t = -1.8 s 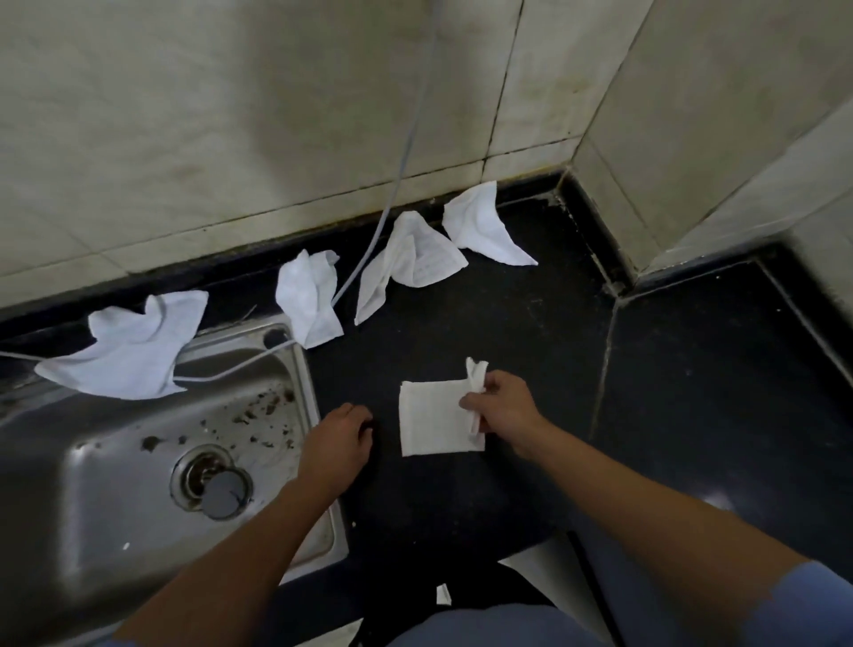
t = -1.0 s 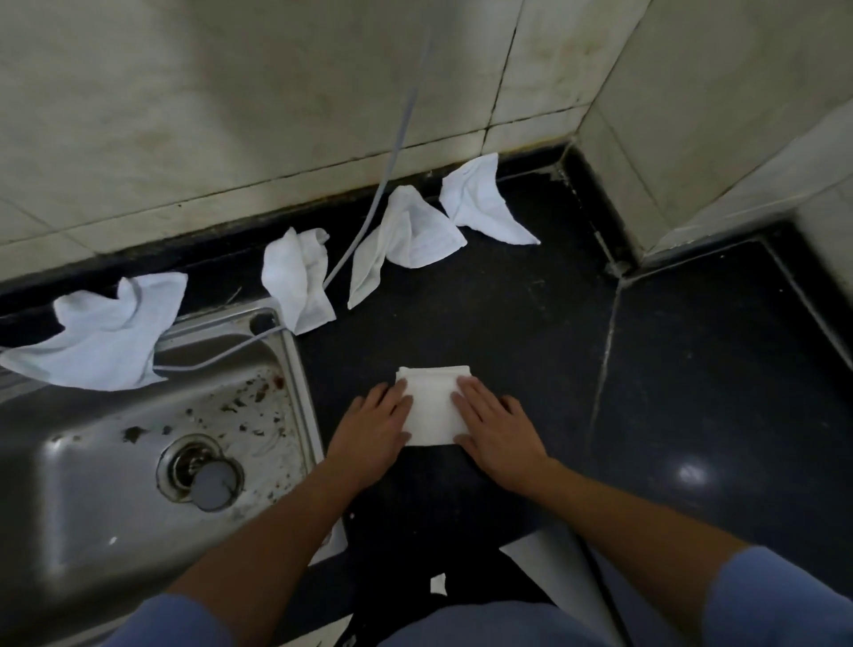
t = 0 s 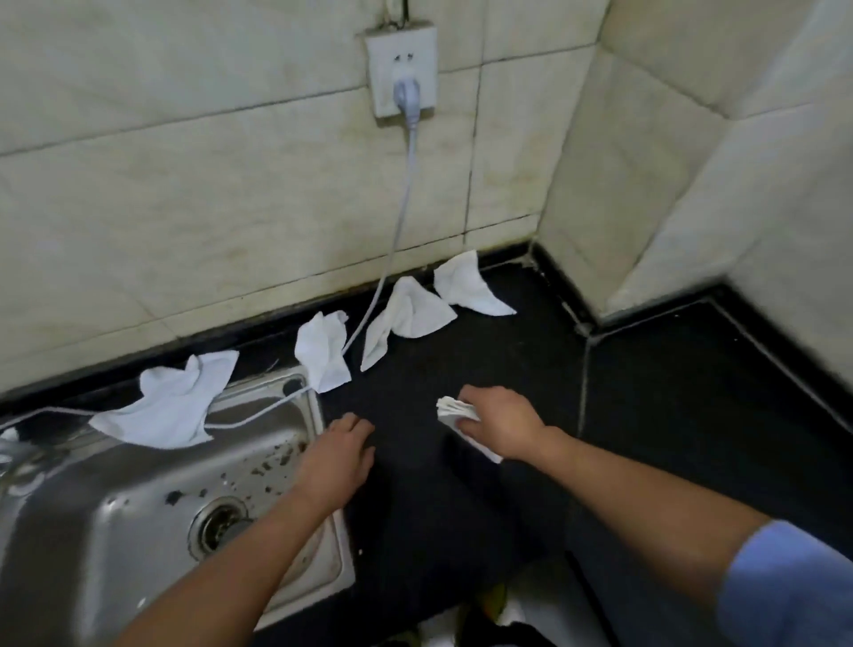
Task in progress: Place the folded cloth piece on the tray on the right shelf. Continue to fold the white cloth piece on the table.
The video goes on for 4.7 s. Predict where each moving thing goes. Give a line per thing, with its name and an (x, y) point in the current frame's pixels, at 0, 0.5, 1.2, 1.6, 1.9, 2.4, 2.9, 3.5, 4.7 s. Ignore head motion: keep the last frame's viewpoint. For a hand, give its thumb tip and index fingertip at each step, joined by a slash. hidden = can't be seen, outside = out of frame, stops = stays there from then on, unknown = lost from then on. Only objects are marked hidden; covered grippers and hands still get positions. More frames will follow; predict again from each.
white cloth: (464, 424) outside hidden hidden hidden hidden hidden hidden hidden
left hand: (372, 446)/(373, 428) (556, 537)/(565, 513) unknown
right hand: (456, 419)/(466, 411) outside unknown

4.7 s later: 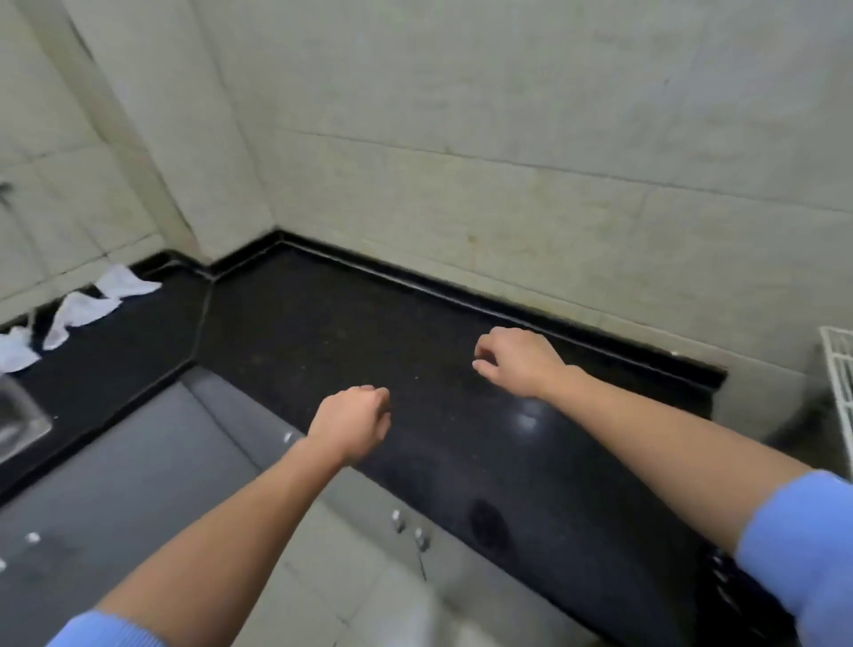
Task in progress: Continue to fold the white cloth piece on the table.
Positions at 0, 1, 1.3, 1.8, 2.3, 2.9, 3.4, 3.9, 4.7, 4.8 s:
white cloth: (124, 282) (124, 282) (124, 282) (124, 282) (119, 287) (108, 327) (122, 342) (119, 351) (118, 354) (124, 359)
left hand: (389, 410)/(383, 410) (49, 390)/(49, 391) (4, 353)/(0, 356) (29, 332)/(29, 336) (34, 344)/(35, 349) (37, 354)/(39, 357) (112, 345)/(116, 341) (75, 370)/(75, 372) (87, 355)/(87, 350) (99, 359)/(100, 353)
right hand: (474, 359)/(479, 357) (133, 340)/(139, 338) (97, 319)/(107, 319) (114, 299)/(120, 296) (125, 304)/(126, 291) (113, 333)/(113, 337) (143, 345)/(153, 335) (146, 345)/(160, 345) (123, 329)/(122, 325) (127, 339)/(125, 335)

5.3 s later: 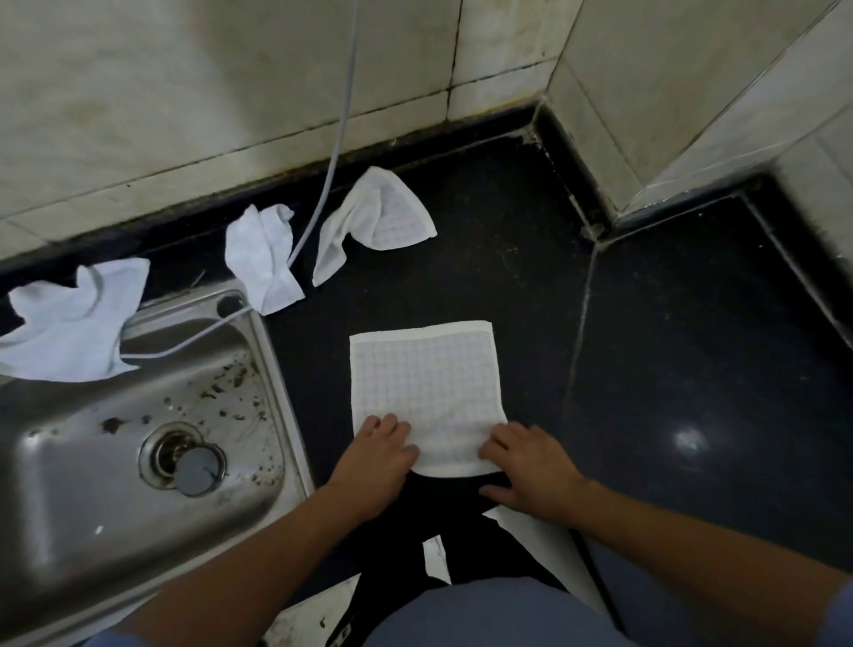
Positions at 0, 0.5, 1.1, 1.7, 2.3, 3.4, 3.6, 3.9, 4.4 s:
white cloth: (426, 396) (422, 402) (419, 377) (417, 378) (419, 377) (376, 388) (376, 387) (373, 391) (376, 394)
left hand: (391, 486)/(396, 473) (375, 475)/(381, 480) (352, 362)/(342, 370) (328, 420)/(327, 417) (372, 414)/(369, 377) (361, 414)/(364, 378) (352, 414)/(355, 369) (340, 443)/(340, 400) (277, 480)/(272, 457)
right hand: (489, 502)/(490, 468) (501, 457)/(505, 456) (475, 332)/(484, 324) (490, 388)/(495, 389) (471, 358)/(481, 363) (404, 408)/(398, 359) (404, 404)/(406, 357) (376, 382)/(370, 338) (375, 386)/(376, 369)

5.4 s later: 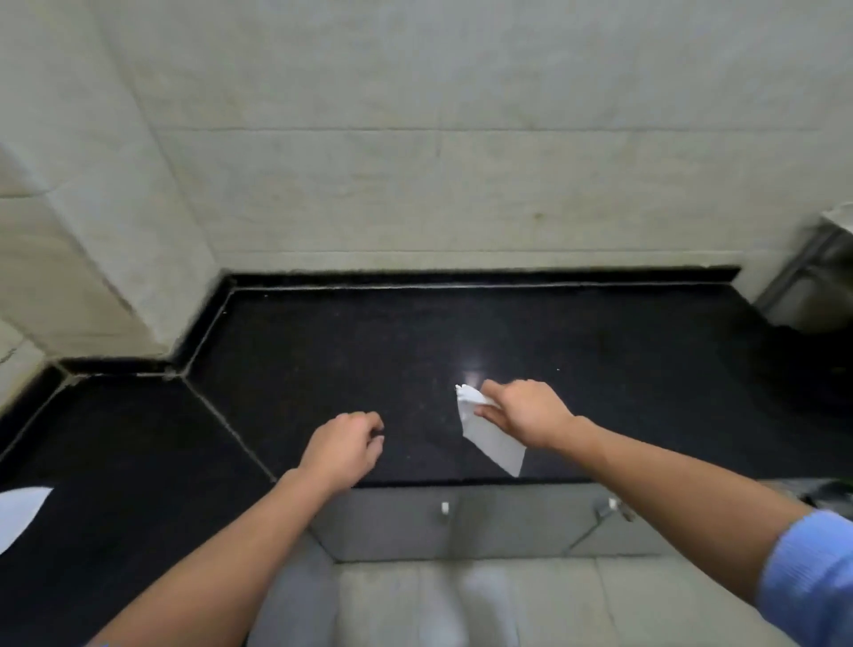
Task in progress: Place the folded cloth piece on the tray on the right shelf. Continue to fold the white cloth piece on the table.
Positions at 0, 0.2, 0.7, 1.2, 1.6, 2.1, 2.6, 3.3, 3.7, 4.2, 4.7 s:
white cloth: (489, 430) (645, 441) outside outside outside outside outside outside hidden hidden hidden
left hand: (383, 431)/(383, 423) (526, 418)/(523, 413) (846, 437)/(834, 433) outside outside outside outside outside (771, 388)/(755, 391) (603, 571)/(580, 572) outside
right hand: (476, 405)/(488, 393) (626, 414)/(640, 407) outside outside outside outside outside outside (788, 299)/(771, 300) (585, 414)/(567, 410) (356, 513)/(341, 511)

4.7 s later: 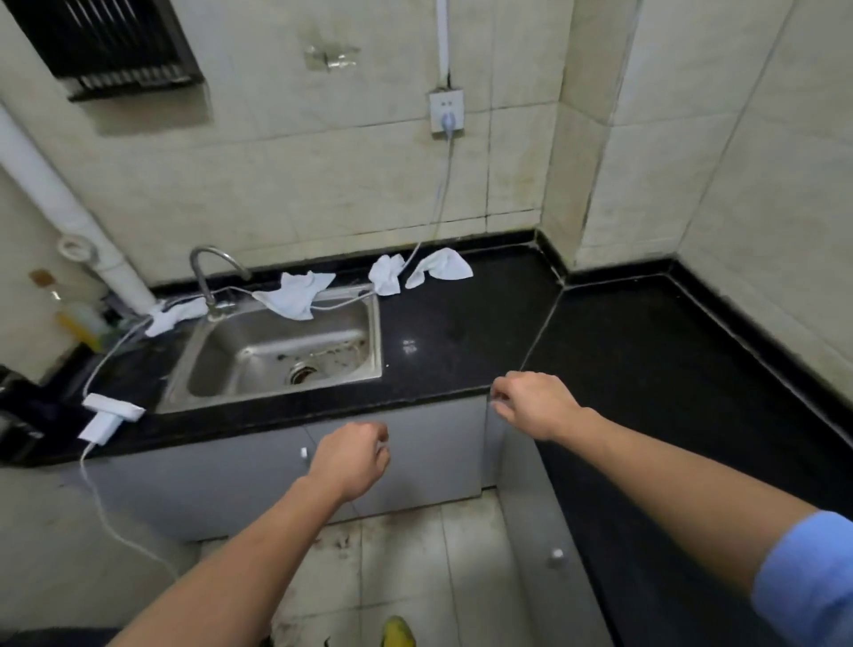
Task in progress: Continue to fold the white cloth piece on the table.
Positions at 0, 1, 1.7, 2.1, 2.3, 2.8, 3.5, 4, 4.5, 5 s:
white cloth: (441, 265) (441, 265) (440, 257) (451, 312) (446, 303) (452, 315) (458, 320) (463, 315) (463, 317) (463, 330)
left hand: (387, 441)/(386, 434) (379, 282)/(379, 286) (377, 293)/(376, 296) (384, 310)/(384, 314) (392, 320)/(392, 323) (440, 313)/(434, 308) (431, 289)/(413, 288) (427, 310)/(420, 307) (440, 355)/(442, 346) (425, 352)/(429, 354)
right hand: (492, 399)/(492, 393) (442, 269)/(444, 264) (429, 259)/(437, 264) (442, 337)/(437, 337) (438, 324)/(436, 320) (475, 327)/(472, 330) (483, 308)/(491, 304) (494, 302)/(496, 298) (483, 343)/(485, 348) (495, 351)/(494, 356)

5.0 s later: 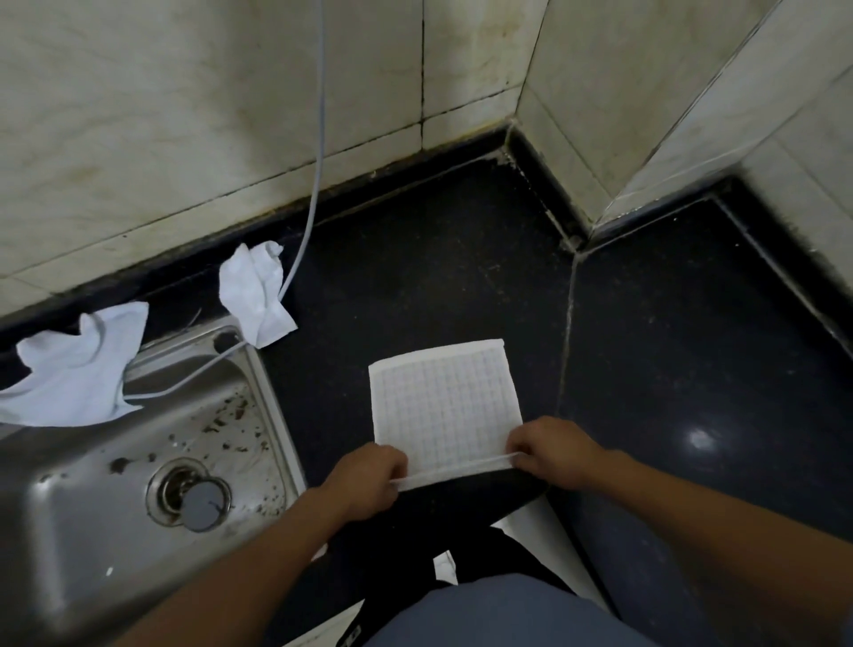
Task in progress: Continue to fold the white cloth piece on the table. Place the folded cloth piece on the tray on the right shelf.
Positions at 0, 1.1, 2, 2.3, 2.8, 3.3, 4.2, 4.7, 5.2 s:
white cloth: (444, 412) (438, 380) (438, 383) (395, 393) (390, 392) (402, 389) (411, 382) (568, 536) outside
left hand: (392, 483)/(400, 481) (396, 427)/(392, 432) (365, 414)/(371, 383) (327, 432)/(330, 403) (345, 421)/(350, 396) (389, 414)/(388, 369) (317, 430)/(315, 407) (416, 444)/(420, 424) outside
right hand: (513, 455)/(509, 455) (475, 403)/(478, 404) (489, 359)/(494, 364) (401, 378)/(407, 376) (410, 377)/(410, 365) (428, 404)/(430, 359) (415, 374)/(409, 361) (569, 497)/(584, 484) outside

